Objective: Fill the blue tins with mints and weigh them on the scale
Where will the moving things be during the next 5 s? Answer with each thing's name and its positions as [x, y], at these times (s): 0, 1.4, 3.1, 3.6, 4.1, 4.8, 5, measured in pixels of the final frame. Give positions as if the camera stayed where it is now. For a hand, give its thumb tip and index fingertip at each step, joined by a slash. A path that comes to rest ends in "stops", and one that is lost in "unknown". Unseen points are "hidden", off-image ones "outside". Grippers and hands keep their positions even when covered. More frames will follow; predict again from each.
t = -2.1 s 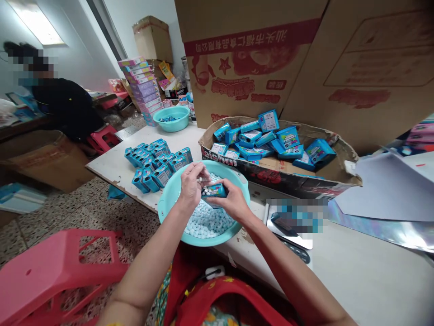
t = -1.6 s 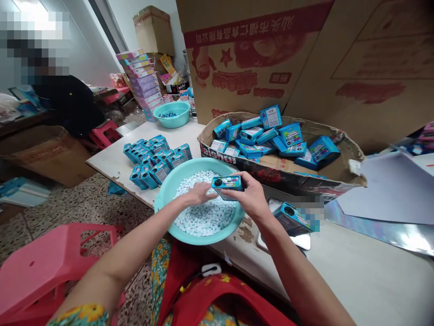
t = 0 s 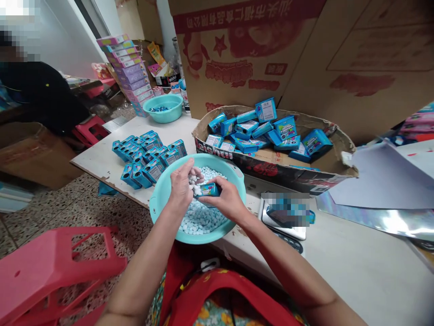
blue mint tin: [207, 190] [213, 190] [310, 211] [295, 210] stops
blue mint tin: [290, 214] [290, 214] [223, 151] [155, 168] hidden hidden hidden
blue mint tin: hidden hidden hidden hidden [246, 142] [272, 177] [271, 172]
left hand: [193, 159]/[193, 173] [204, 160]/[208, 169] [231, 162]/[226, 142] [160, 171]/[156, 167] [149, 168]/[149, 165] [215, 221]/[204, 202] [218, 219]/[217, 204]
right hand: [199, 197]/[206, 187] [209, 196]/[216, 186] [315, 211]/[323, 207] [285, 142]/[289, 140] [234, 139]/[239, 136] [280, 179]/[259, 167] [274, 164]/[258, 161]

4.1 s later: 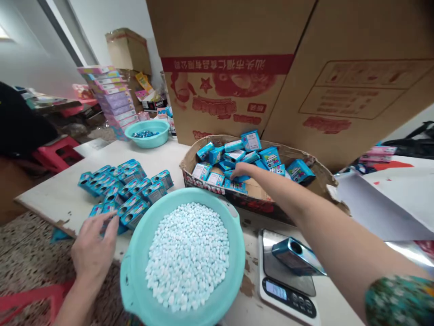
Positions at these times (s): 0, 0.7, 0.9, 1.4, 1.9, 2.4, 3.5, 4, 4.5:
blue mint tin: [237, 176] [272, 229] [268, 220] [216, 238] [199, 243] [199, 244] [212, 236] [217, 226] [202, 242]
left hand: [126, 220]/[126, 214] [211, 287]/[196, 254] [215, 282]/[211, 255] [186, 229]/[184, 227] [183, 216]/[178, 215] [190, 217]/[184, 218] [195, 213]/[191, 214] [208, 294]/[215, 271] [182, 235]/[178, 227]
right hand: [225, 172]/[230, 169] [291, 243]/[261, 219] [278, 218]/[258, 209] [214, 250]/[216, 230] [195, 259]/[201, 240] [197, 260]/[201, 240] [213, 253]/[216, 234] [218, 233]/[223, 219] [200, 259]/[204, 244]

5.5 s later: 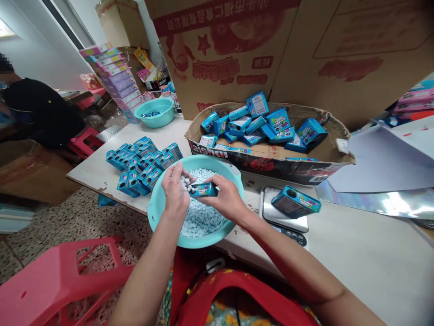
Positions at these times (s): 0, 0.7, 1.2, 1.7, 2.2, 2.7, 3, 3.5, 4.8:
blue mint tin: [296, 202] [296, 202] [296, 202] [299, 201] [217, 192] [229, 193] [293, 202] [299, 205] [299, 205]
blue mint tin: [203, 190] [212, 193] [388, 239] [366, 240] stops
left hand: [184, 161]/[182, 168] [168, 161]/[171, 168] [201, 187]/[201, 188] [197, 179]/[198, 184] [189, 147]/[195, 170] [194, 157]/[194, 173] [197, 202]/[192, 194] [210, 219]/[202, 212] [215, 192]/[208, 197]
right hand: [199, 197]/[203, 186] [211, 202]/[218, 187] [382, 238]/[404, 235] [307, 209]/[320, 196] [215, 200]/[218, 188] [232, 203]/[238, 189] [294, 206]/[300, 198] [366, 238]/[379, 230] [390, 249]/[399, 245]

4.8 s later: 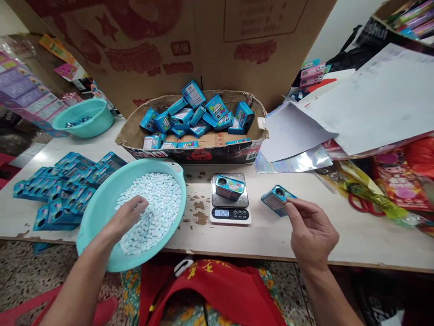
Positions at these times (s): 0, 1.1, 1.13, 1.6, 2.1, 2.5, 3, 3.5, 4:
blue mint tin: [230, 188] [186, 169] [165, 169] [63, 227] stops
blue mint tin: [279, 200] hidden hidden [232, 184] [232, 184] [234, 184] [210, 182] [150, 199] [136, 206]
left hand: [151, 200]/[148, 207] [176, 184]/[173, 167] [156, 184]/[150, 166] [66, 229]/[56, 228] unknown

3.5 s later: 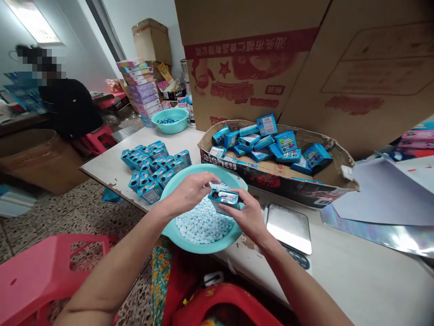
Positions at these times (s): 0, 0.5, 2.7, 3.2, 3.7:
blue mint tin: [224, 199] [211, 200] [154, 190] stops
left hand: [212, 189]/[221, 185] [202, 208]/[206, 187] [158, 193]/[129, 183] stops
right hand: [220, 204]/[226, 194] [201, 207]/[207, 196] [156, 151]/[161, 148] [168, 158]/[173, 167] unknown

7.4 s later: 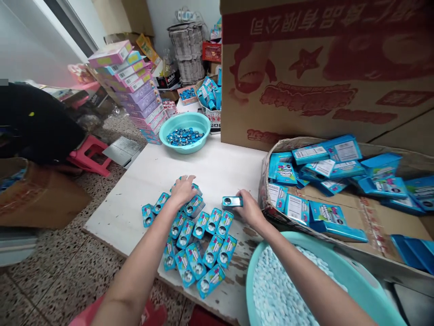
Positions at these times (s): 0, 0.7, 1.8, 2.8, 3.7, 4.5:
blue mint tin: [232, 202] [239, 209] [237, 212] [231, 207] [189, 187] [188, 187]
bunch of blue mint tins: [192, 192] [195, 193] [149, 168] [141, 168] stops
bunch of blue mint tins: [214, 222] [214, 222] [214, 222] [215, 219] [158, 172] [153, 171]
left hand: [193, 190]/[194, 178] [199, 210]/[198, 182] [157, 166]/[145, 156] [233, 229]/[213, 204] [167, 174]/[161, 163] [146, 208]/[146, 201]
right hand: [236, 207]/[237, 200] [238, 219]/[240, 202] [234, 221]/[236, 209] [237, 224]/[239, 209] [188, 189]/[189, 182] [180, 182]/[180, 183]

